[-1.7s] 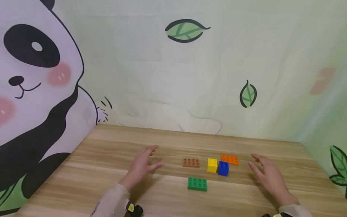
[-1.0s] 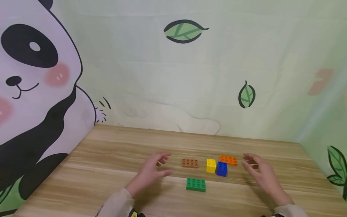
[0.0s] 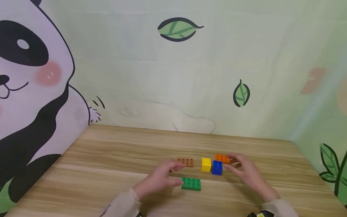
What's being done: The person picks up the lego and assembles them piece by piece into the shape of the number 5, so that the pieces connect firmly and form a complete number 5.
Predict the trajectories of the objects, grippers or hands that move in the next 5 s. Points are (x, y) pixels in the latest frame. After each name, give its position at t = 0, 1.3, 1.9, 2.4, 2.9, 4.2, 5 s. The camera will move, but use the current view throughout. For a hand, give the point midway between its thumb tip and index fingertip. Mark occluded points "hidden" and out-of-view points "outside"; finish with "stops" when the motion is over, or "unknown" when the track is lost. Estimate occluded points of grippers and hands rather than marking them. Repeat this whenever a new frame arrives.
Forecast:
blue square brick: (217, 168) (217, 168) (217, 168) (218, 167) (221, 163) (215, 164) (205, 169)
left hand: (182, 169) (185, 178) stops
right hand: (219, 156) (214, 161) (213, 162) (214, 161) (217, 157) (211, 159) (201, 163)

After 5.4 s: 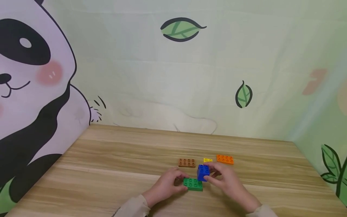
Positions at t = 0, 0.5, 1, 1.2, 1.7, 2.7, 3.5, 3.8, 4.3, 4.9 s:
blue square brick: (203, 173) (200, 177) (200, 178) stops
left hand: (186, 178) (186, 177) (186, 178) (186, 178) (186, 177) (185, 177) (185, 177) (186, 177) (186, 172) (182, 162)
right hand: (199, 167) (196, 170) (194, 171) stops

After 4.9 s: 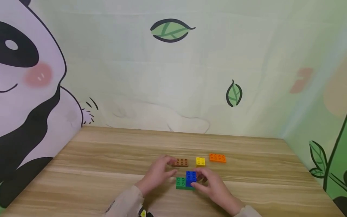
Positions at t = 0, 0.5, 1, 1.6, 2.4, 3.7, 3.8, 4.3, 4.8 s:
brown flat brick: (181, 162) (181, 162) (180, 163) (181, 162) (181, 162) (184, 167) (185, 168) (184, 170) (186, 173)
left hand: (175, 162) (178, 159) (179, 157) (178, 158) (179, 158) (182, 163) (182, 164) (183, 165) (184, 168)

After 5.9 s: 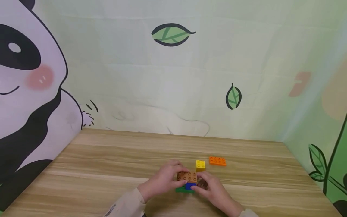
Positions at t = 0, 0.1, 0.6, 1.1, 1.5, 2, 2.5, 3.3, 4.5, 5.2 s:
right hand: (188, 176) (188, 177) (188, 177) (188, 177) (188, 177) (188, 177) (188, 177) (188, 177) (193, 174) (199, 160)

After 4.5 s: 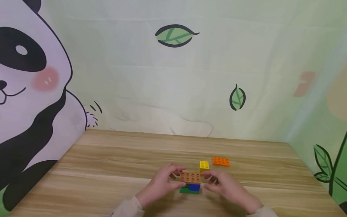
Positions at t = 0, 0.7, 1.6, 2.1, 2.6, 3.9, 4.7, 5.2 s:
yellow square brick: (204, 167) (204, 167) (205, 167) (205, 168) (205, 167) (200, 163) (191, 169) (189, 172)
right hand: (198, 175) (203, 160) (200, 161) (200, 162) (201, 161) (196, 157) (187, 162) (185, 165)

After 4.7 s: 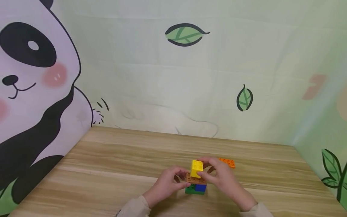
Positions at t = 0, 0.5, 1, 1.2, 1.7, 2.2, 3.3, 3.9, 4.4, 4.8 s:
right hand: (193, 162) (191, 164) (190, 165) stops

